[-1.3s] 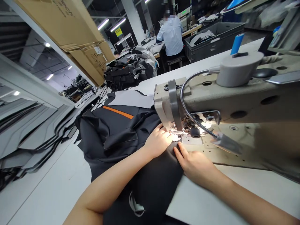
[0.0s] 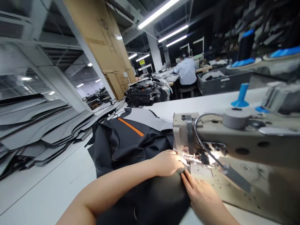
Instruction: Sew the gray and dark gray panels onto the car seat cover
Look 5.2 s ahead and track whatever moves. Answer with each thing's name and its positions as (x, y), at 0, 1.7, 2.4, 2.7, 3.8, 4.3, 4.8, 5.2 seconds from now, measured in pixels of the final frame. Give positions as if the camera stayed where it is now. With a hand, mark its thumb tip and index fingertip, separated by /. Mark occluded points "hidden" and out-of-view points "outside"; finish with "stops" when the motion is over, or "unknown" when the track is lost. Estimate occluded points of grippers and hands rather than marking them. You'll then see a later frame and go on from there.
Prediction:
black and gray car seat cover with orange stripe: (138, 156) (109, 199) (91, 209) (108, 202) (107, 197) (104, 195) (119, 182) (116, 182)

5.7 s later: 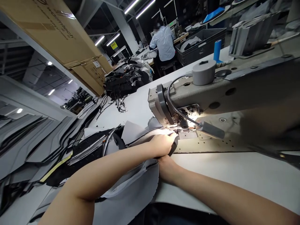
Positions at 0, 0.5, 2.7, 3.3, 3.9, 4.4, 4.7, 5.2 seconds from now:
black and gray car seat cover with orange stripe: (115, 166) (121, 169) (117, 175) (119, 178) (124, 173) (130, 162) (130, 158) (129, 159)
left hand: (167, 143)/(174, 135) (167, 146)/(176, 134) (173, 204)/(178, 166) (164, 168)/(168, 159) (172, 167)/(177, 169) (174, 150)/(177, 151) (175, 144)/(178, 143) (175, 145)/(177, 143)
right hand: (156, 167)/(153, 172) (178, 162)/(171, 154) outside (168, 201)/(159, 187) (172, 202)/(163, 188) (178, 178)/(169, 168) (178, 168)/(170, 161) (184, 161)/(174, 163)

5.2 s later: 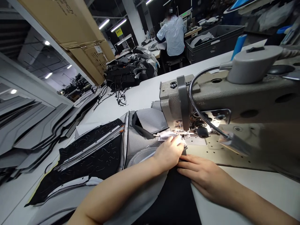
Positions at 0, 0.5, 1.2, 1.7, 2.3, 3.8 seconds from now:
left hand: (179, 150)/(181, 148) (180, 150)/(183, 147) (180, 166)/(189, 157) (170, 157)/(177, 146) (176, 160)/(180, 150) (175, 158)/(181, 145)
right hand: (191, 172)/(178, 172) (192, 148)/(184, 141) (192, 192)/(180, 174) (183, 177)/(175, 170) (181, 179)/(173, 168) (189, 181)/(175, 167)

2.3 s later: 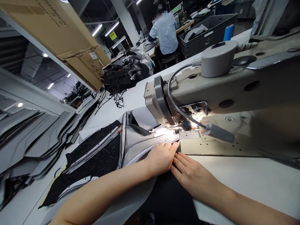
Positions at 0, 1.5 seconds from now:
right hand: (177, 172)/(169, 163) (184, 174)/(170, 162)

